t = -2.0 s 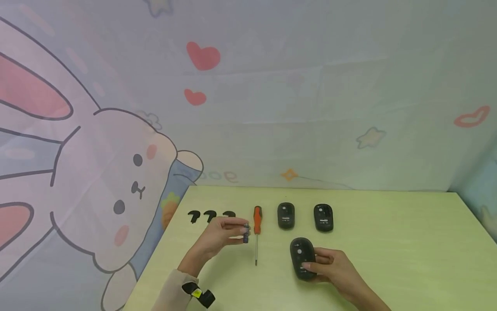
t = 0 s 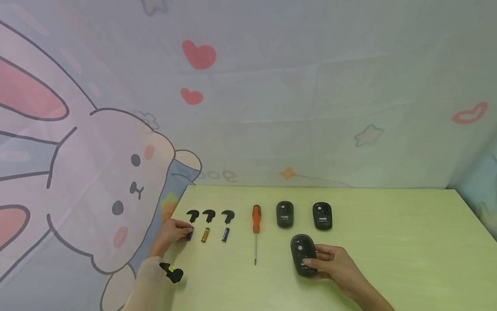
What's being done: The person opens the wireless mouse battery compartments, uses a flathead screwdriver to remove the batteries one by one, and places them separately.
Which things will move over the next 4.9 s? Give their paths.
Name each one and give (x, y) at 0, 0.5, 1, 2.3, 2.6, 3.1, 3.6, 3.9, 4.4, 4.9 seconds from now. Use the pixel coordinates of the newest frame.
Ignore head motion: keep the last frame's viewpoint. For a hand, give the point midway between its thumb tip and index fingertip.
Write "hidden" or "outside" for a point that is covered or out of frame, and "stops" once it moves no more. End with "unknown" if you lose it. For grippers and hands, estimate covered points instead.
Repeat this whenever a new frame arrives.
black wireless mouse: (304, 255) (305, 254) (305, 254) (304, 255) (305, 254) (308, 253) (312, 252) (314, 253) (318, 251) (330, 241)
left hand: (194, 224) (194, 223) (194, 223) (197, 225) (196, 224) (200, 211) (266, 224) (296, 232) (307, 232) (320, 222)
right hand: (300, 247) (300, 247) (300, 247) (300, 246) (301, 245) (303, 244) (307, 244) (309, 244) (312, 242) (329, 235)

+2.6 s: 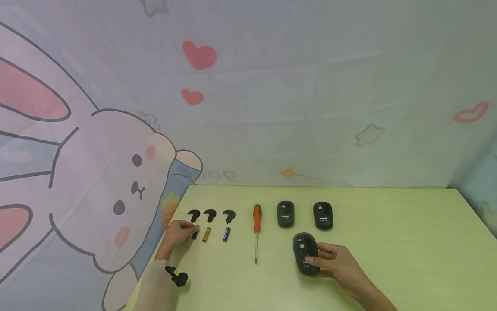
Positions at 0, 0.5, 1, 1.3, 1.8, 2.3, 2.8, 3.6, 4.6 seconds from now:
black wireless mouse: (306, 254) (309, 252) (313, 251) (314, 252) (318, 250) (331, 240) (354, 227) (362, 217) (362, 216)
left hand: (197, 224) (200, 210) (267, 223) (297, 231) (308, 232) (320, 221) (340, 212) (347, 207) (349, 208)
right hand: (301, 245) (304, 244) (307, 243) (309, 243) (313, 242) (330, 234) (352, 222) (360, 215) (361, 213)

